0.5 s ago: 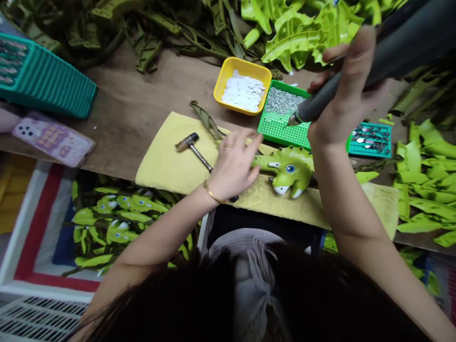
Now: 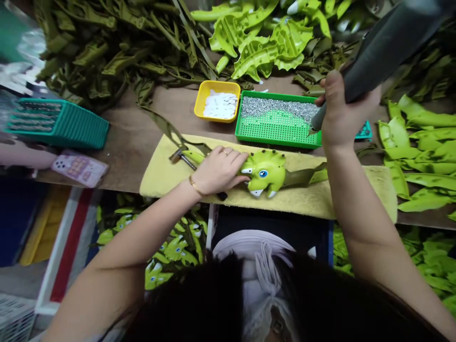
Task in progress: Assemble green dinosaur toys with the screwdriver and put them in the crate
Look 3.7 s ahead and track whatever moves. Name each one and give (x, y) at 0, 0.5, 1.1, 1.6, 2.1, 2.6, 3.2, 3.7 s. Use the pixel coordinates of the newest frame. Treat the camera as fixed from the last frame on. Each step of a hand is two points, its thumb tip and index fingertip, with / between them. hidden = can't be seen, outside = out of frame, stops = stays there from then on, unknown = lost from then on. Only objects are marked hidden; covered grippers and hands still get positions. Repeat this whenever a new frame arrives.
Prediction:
green dinosaur toy: (260, 171) (102, 235) (118, 207) (119, 181) (132, 176) (146, 186) (161, 227) (160, 230)
dark gray electric screwdriver: (374, 62) (244, 99) (244, 99) (244, 99) (244, 99) (244, 99) (244, 99) hidden
small black-handled hammer: (192, 166) (192, 166) (192, 166) (192, 166) (197, 170) (201, 174) (211, 157) (195, 156)
left hand: (247, 177)/(245, 156) (97, 269)/(62, 254) (120, 240)/(126, 234) (122, 213)/(143, 215) (140, 204)/(164, 202) (143, 213)/(164, 217) (156, 251)/(147, 246) (154, 254)/(136, 250)
right hand: (333, 69)/(342, 63) (202, 94)/(205, 94) (216, 105)/(216, 104) (175, 138)/(170, 138) (142, 200)/(143, 198) (164, 196)/(176, 180) (214, 182)/(212, 171) (200, 188)/(191, 171)

